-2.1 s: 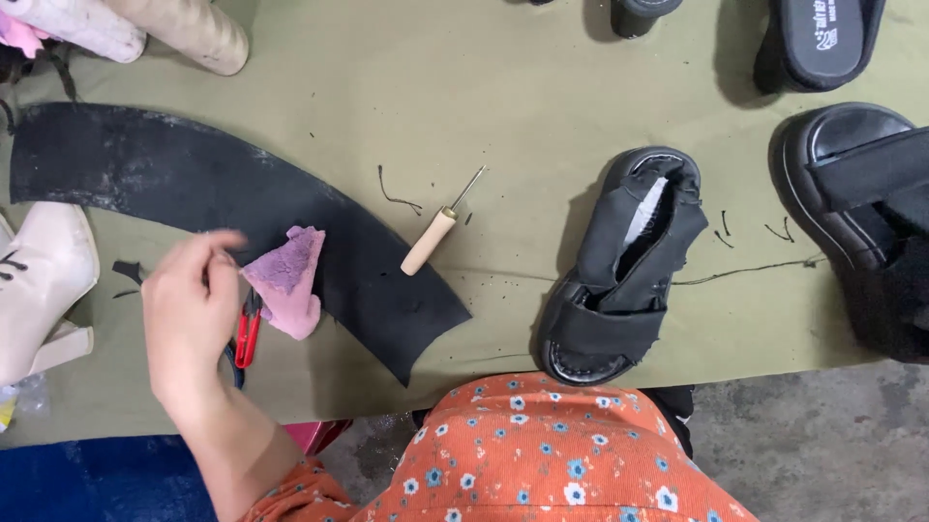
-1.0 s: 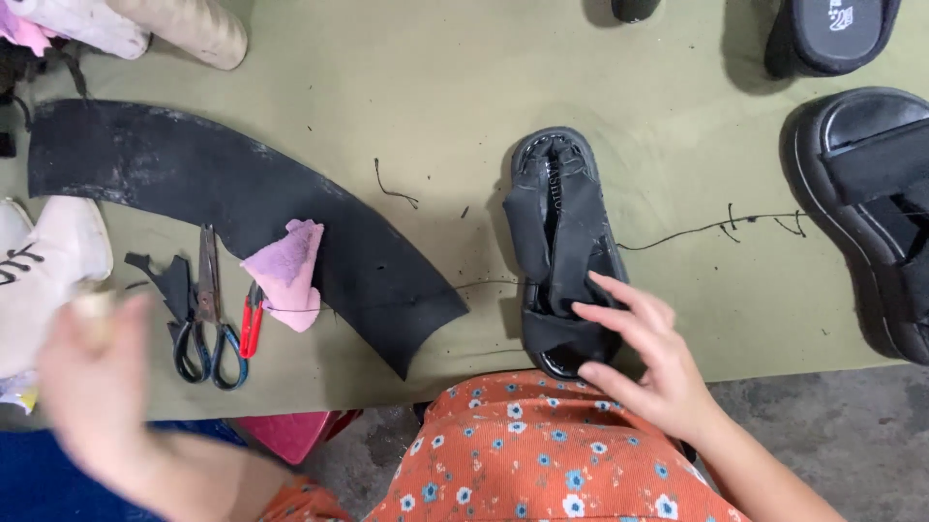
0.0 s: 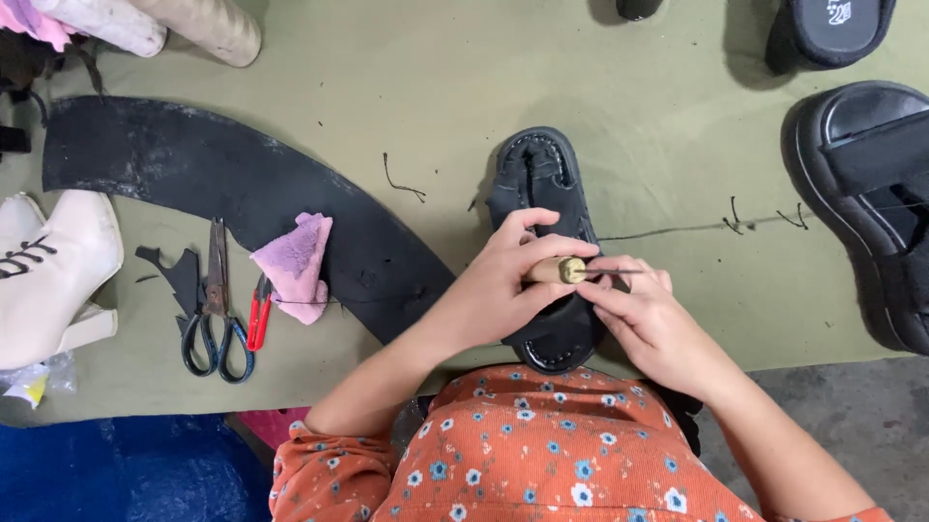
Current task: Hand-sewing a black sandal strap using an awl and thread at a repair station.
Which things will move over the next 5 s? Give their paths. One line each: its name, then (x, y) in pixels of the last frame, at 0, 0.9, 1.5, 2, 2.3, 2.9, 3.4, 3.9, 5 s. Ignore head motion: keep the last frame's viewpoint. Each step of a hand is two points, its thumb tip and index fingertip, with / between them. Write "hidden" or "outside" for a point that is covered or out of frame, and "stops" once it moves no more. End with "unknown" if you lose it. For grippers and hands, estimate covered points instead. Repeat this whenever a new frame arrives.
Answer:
wooden-handled awl: (570, 270) (547, 254) (526, 254) (519, 289) (481, 290) (583, 271) (522, 263) (527, 262) (534, 263)
long black thread: (624, 236) (665, 231) (651, 260) (639, 232) (623, 237) stops
left hand: (567, 286)/(588, 251) (560, 271)/(565, 214) (537, 262)/(554, 259) (533, 275)/(549, 269) (501, 278)/(516, 270) (570, 284)/(583, 264) (523, 285)/(506, 260) (524, 280)/(504, 269) (537, 285)/(504, 276)
right hand: (598, 313)/(570, 290) (567, 271)/(571, 244) (901, 319)/(883, 334) (914, 375)/outside (363, 102)/(475, 92) (551, 332)/(526, 322) (567, 308)/(569, 270) stops

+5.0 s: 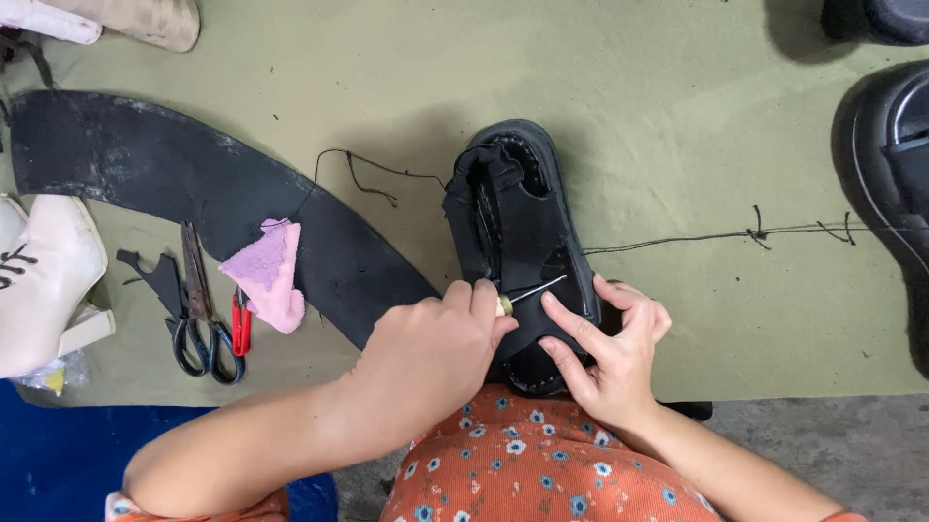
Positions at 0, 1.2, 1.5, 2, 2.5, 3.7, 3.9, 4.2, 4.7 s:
black strappy sandal: (520, 254) (528, 229) (515, 238) (515, 248) (512, 231) (529, 211) (531, 211) (537, 209) (543, 201)
wooden-handled awl: (504, 304) (520, 290) (504, 285) (510, 299) (511, 286) (529, 272) (532, 265) (539, 263) (544, 263)
left hand: (512, 323)/(473, 314) (527, 303)/(491, 310) (517, 300)/(478, 297) (507, 315)/(472, 310) (515, 305)/(485, 306) (538, 284)/(508, 295) (538, 280)/(509, 288) (541, 277)/(511, 282) (549, 277)/(516, 286)
right hand: (550, 338)/(551, 301) (550, 311)/(536, 290) (553, 311)/(535, 290) (533, 344)/(542, 301) (531, 327)/(541, 293) (533, 301)/(547, 278) (533, 301)/(549, 280) (537, 299)/(549, 280) (541, 293)/(554, 285)

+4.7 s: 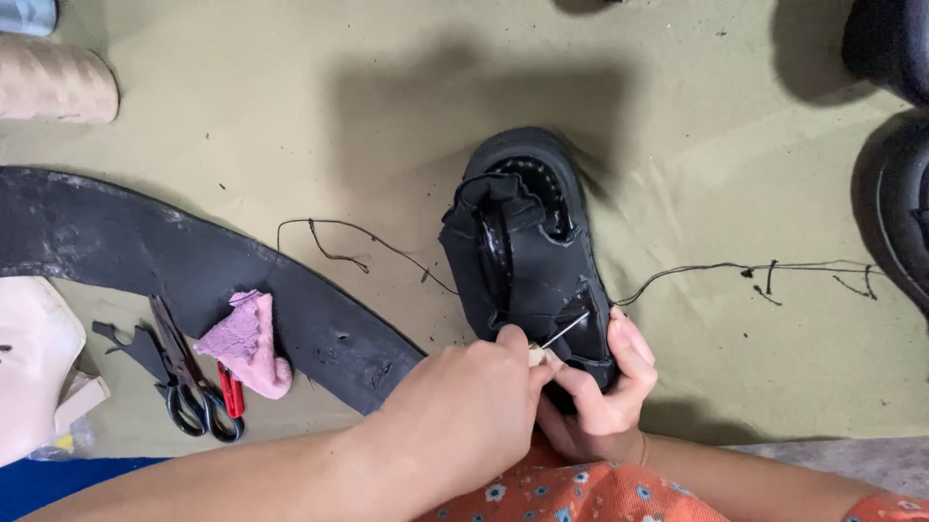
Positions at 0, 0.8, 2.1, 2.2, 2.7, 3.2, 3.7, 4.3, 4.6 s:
black strappy sandal: (528, 268) (535, 266) (533, 269) (521, 284) (456, 382) (480, 392) stops
wooden-handled awl: (534, 352) (547, 348) (565, 330) (549, 339) (453, 408) (460, 435) (467, 435) stops
long black thread: (646, 284) (646, 284) (646, 284) (646, 284) (646, 284) (615, 348) (563, 303) (585, 333) (593, 330)
left hand: (541, 371)/(507, 379) (550, 364)/(517, 366) (571, 356)/(533, 350) (551, 360)/(518, 355) (474, 430)/(430, 428) (477, 459)/(429, 446) (483, 460)/(440, 442) (490, 460)/(447, 440) (488, 461)/(435, 446)
right hand: (535, 373)/(549, 365) (543, 370)/(553, 370) (540, 389)/(557, 363) (544, 393)/(555, 366) (539, 502)/(548, 465) (629, 396)/(628, 399) (565, 370)/(546, 352) (557, 424)/(547, 371) (557, 415)/(582, 372)

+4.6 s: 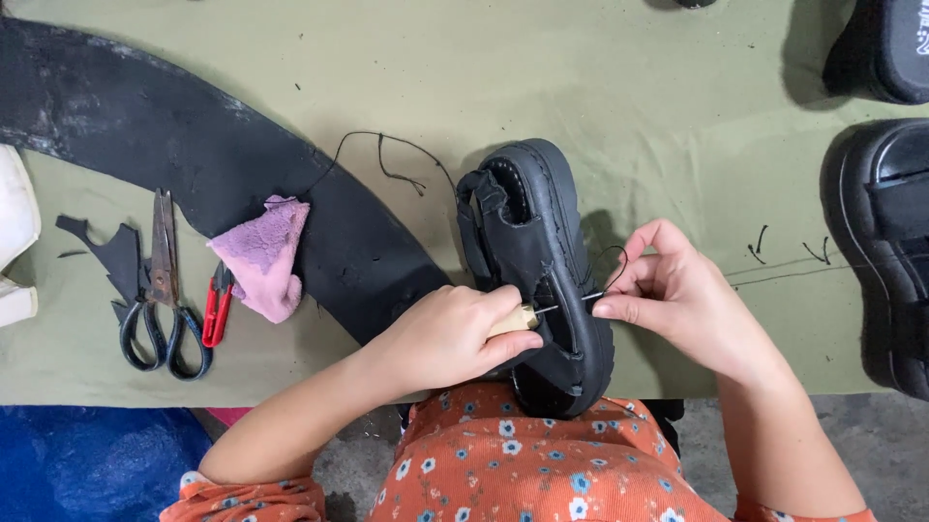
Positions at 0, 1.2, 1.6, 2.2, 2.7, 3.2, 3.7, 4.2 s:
wooden-handled awl: (523, 316) (522, 316) (521, 319) (520, 318) (522, 317) (546, 319) (529, 331) (542, 327)
long black thread: (621, 258) (616, 281) (601, 262) (600, 281) (716, 284) (694, 300) (688, 309) (695, 326)
left hand: (537, 342)/(486, 329) (535, 341)/(488, 326) (534, 341)/(489, 326) (528, 334)/(505, 327) (531, 339)/(496, 317) (553, 333)/(546, 272) (530, 349)/(539, 276) (514, 356)/(546, 293)
right hand: (600, 307)/(629, 267) (596, 309)/(602, 282) (596, 310)/(621, 291) (588, 302)/(593, 291) (601, 298)/(606, 301) (611, 297)/(615, 305) (543, 348)/(553, 283) (558, 338)/(567, 283)

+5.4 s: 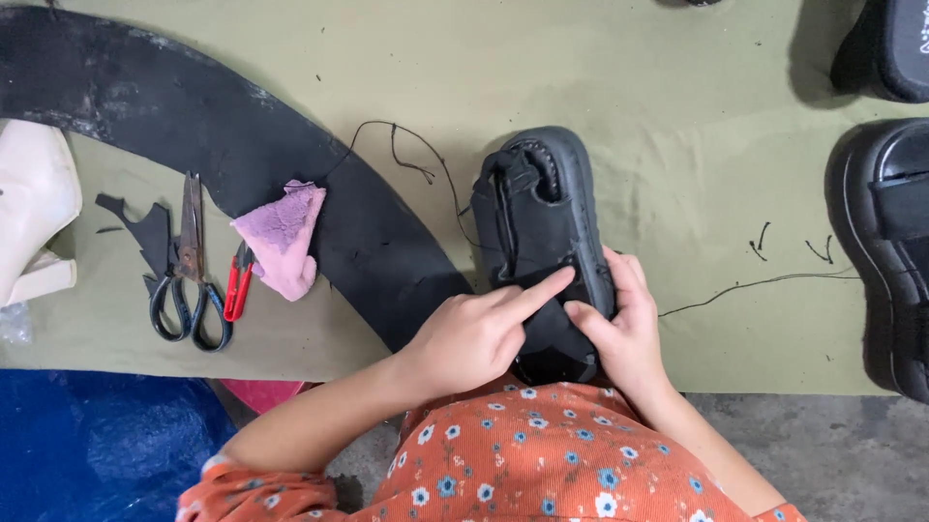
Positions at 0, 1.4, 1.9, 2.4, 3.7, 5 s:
black strappy sandal: (540, 254) (544, 238) (552, 241) stops
wooden-handled awl: hidden (552, 256) (498, 235) (500, 228) (501, 229) (104, 308)
long black thread: (690, 304) (719, 299) (720, 304) (719, 303) (720, 301) (488, 256)
left hand: (510, 316)/(565, 268) (536, 279)/(548, 260) (534, 236)/(539, 247) (518, 238)/(548, 245) (523, 240)/(553, 245) (57, 252)/(53, 224)
right hand: (565, 308)/(590, 246) (585, 256)/(601, 239) (596, 252)/(604, 248) (599, 249)/(606, 249) (601, 248)/(607, 247) (638, 267)/(642, 249)

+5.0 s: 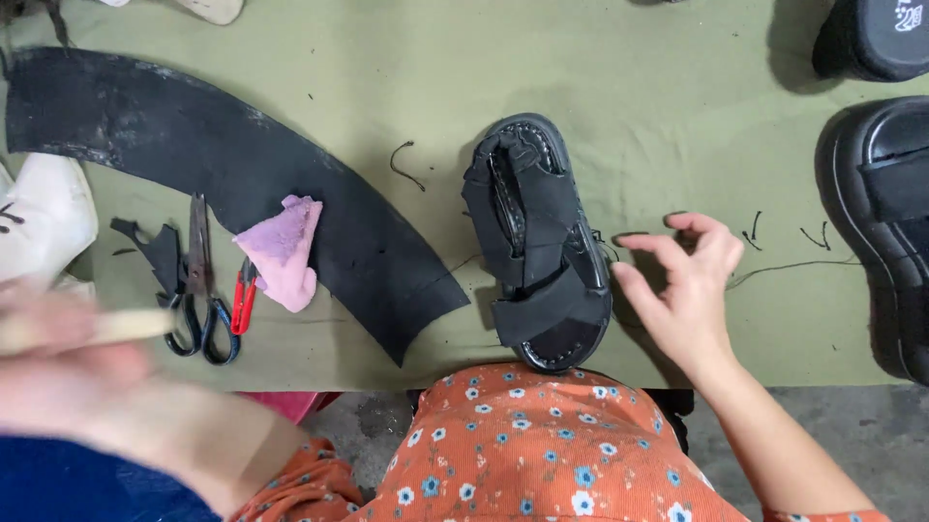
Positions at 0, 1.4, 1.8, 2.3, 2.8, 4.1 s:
black strappy sandal: (537, 244) (552, 267) (549, 246) (534, 245) (530, 244) (518, 259)
wooden-handled awl: (102, 326) (508, 188) (537, 172) (548, 271) (546, 287) (423, 301)
long black thread: (472, 261) (662, 291) (663, 281) (673, 265) (673, 265) (639, 204)
left hand: (57, 276)/(52, 251) (537, 165)/(532, 168) (532, 171)/(542, 153) (535, 265)/(536, 268) (533, 283)/(539, 288) (431, 290)/(416, 301)
right hand: (620, 264)/(625, 246) (847, 312)/(838, 342) (860, 329)/(851, 357) (735, 226)/(754, 223) (594, 278)/(600, 232) (577, 338)/(585, 282)

